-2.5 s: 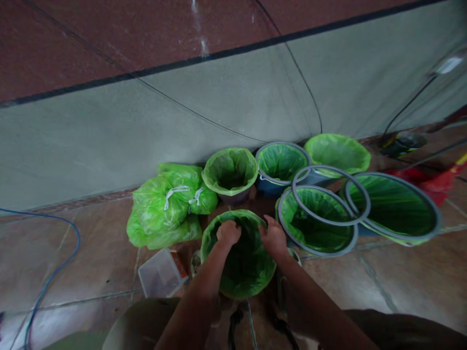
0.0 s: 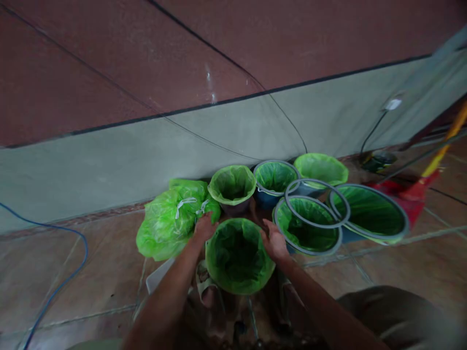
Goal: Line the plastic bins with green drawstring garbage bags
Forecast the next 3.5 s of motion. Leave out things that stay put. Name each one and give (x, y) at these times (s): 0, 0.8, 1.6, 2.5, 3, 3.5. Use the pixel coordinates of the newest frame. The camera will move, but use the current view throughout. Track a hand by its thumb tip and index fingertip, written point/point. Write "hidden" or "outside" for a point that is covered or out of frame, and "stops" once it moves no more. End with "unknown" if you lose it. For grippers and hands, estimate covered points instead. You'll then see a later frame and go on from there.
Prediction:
green drawstring garbage bag: (239, 256) (243, 269) (243, 269) (243, 269) (241, 260) (239, 253)
left hand: (217, 224)/(213, 213) (236, 269)/(219, 241) (259, 297)/(227, 256) (229, 267)/(216, 243) unknown
right hand: (262, 232)/(262, 222) (308, 269)/(312, 246) (304, 283)/(312, 252) (289, 267)/(292, 244) (271, 312)/(269, 303) (271, 270)/(269, 258)

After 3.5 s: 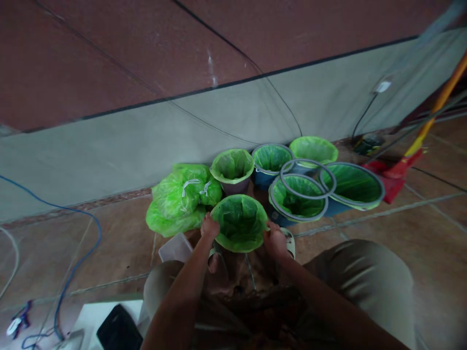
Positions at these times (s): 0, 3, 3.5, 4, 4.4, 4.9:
green drawstring garbage bag: (239, 223) (279, 251) (284, 255) (264, 242) (258, 235) (259, 240)
blue plastic bin: (239, 230) (288, 251) (292, 254) (274, 243) (264, 235) (257, 238)
left hand: (215, 221)/(210, 214) (241, 255)/(242, 258) (245, 256)/(246, 258) (235, 250)/(240, 258) (232, 250)/(237, 255) (228, 252)/(231, 254)

